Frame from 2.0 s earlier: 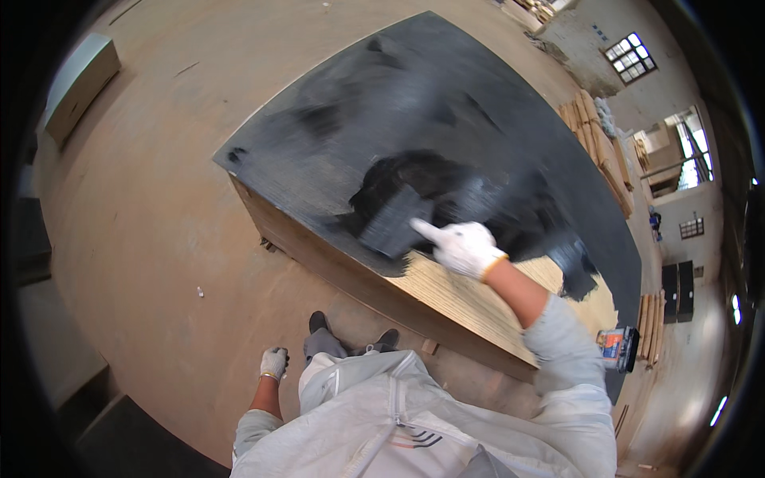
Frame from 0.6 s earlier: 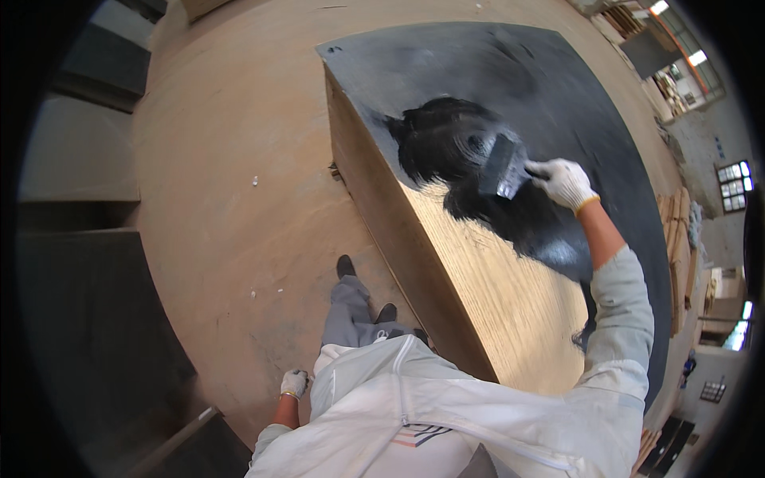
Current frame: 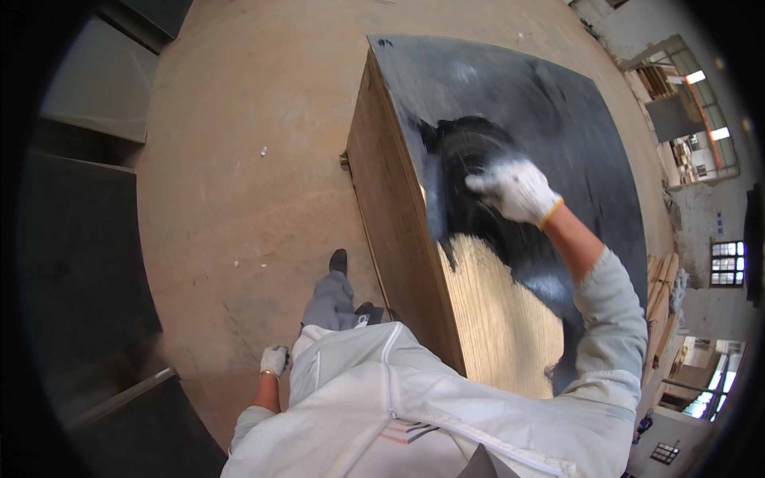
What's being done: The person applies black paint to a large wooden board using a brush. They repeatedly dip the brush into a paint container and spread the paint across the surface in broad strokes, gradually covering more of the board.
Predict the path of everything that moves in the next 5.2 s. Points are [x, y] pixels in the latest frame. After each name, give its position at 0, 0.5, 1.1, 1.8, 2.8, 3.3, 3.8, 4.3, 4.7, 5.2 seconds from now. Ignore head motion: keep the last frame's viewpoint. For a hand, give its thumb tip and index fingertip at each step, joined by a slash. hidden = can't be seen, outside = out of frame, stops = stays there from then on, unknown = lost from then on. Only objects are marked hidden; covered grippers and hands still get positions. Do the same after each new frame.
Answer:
wide black paint brush: [466, 182] [447, 160] [464, 204] [474, 203] [494, 303] [496, 309] [497, 299] [480, 284] [485, 311] [474, 336]
left hand: [285, 346]/[286, 350] [276, 336]/[278, 340] [273, 342]/[275, 345] [267, 354]/[269, 357] [271, 353]/[273, 357] [262, 335]/[262, 338] [265, 344]/[265, 345] [262, 354]/[263, 358] [265, 342]/[266, 344] [272, 320]/[273, 321]
right hand: [487, 202]/[473, 188] [477, 173]/[458, 161] [493, 219]/[476, 205] [511, 210]/[495, 194] [525, 299]/[511, 290] [526, 301]/[516, 294] [527, 300]/[514, 289] [501, 282]/[498, 275] [519, 319]/[503, 311] [505, 336]/[490, 332]

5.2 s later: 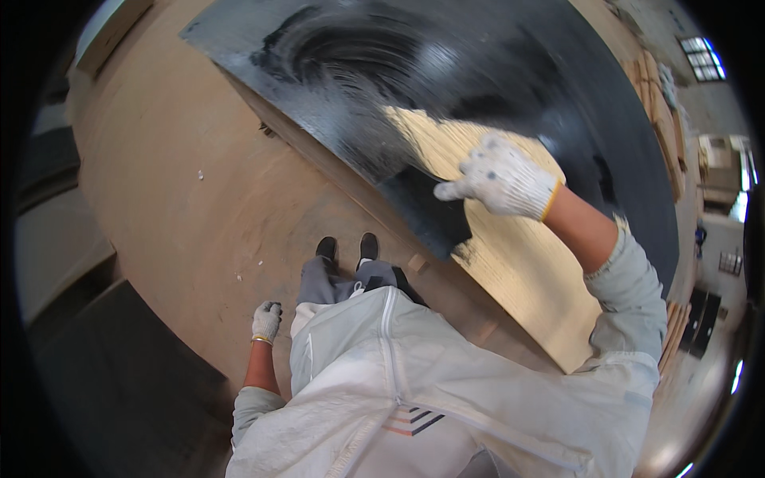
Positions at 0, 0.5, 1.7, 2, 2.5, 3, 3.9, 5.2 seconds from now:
wide black paint brush: [430, 207] [516, 236] [306, 110] [289, 110] [264, 80] [347, 47] [407, 132] [450, 140]
left hand: [276, 303]/[279, 303] [262, 261]/[265, 262] [278, 138]/[284, 117] [249, 140]/[257, 117] [228, 100]/[240, 84] [297, 45]/[324, 34] [365, 126]/[375, 109] [425, 150]/[410, 137]
right hand: [467, 189]/[448, 193] [557, 245]/[537, 235] [404, 244]/[423, 201] [517, 296]/[532, 282] [536, 309]/[550, 301] [540, 309]/[556, 304] [535, 309]/[552, 304] [550, 326]/[572, 315]

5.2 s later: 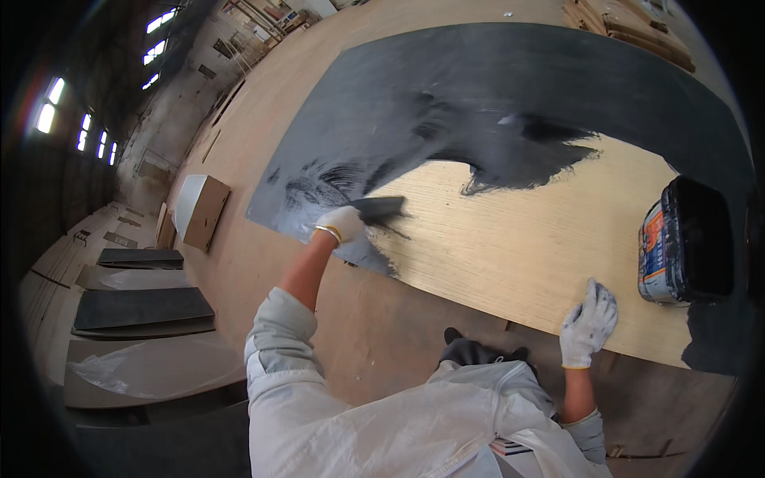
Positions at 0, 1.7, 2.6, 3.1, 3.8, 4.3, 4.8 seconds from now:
wide black paint brush: [377, 209] [361, 221] [385, 259] [379, 245] [406, 282] [422, 211] [425, 196]
left hand: [356, 225]/[353, 223] [347, 235]/[343, 235] [352, 272]/[354, 259] [354, 262]/[359, 248] [378, 298]/[377, 283] [391, 227]/[391, 219] [404, 198]/[396, 197]

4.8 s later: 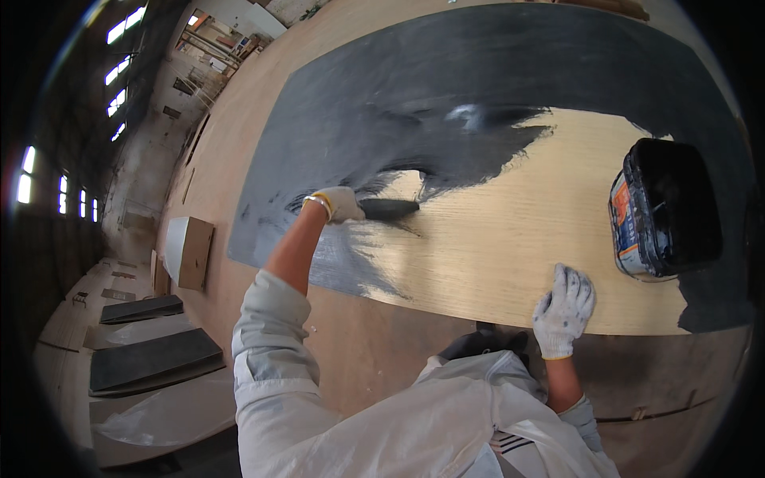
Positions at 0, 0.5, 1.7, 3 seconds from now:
wide black paint brush: [384, 209] [415, 190] [460, 124] [539, 216]
left hand: [362, 216]/[356, 215] [390, 194]/[382, 190] [442, 133]/[440, 134] [515, 305]/[503, 284]
right hand: [552, 295]/[565, 264] [553, 294]/[567, 265] [555, 298]/[570, 268] [529, 267]/[526, 277]

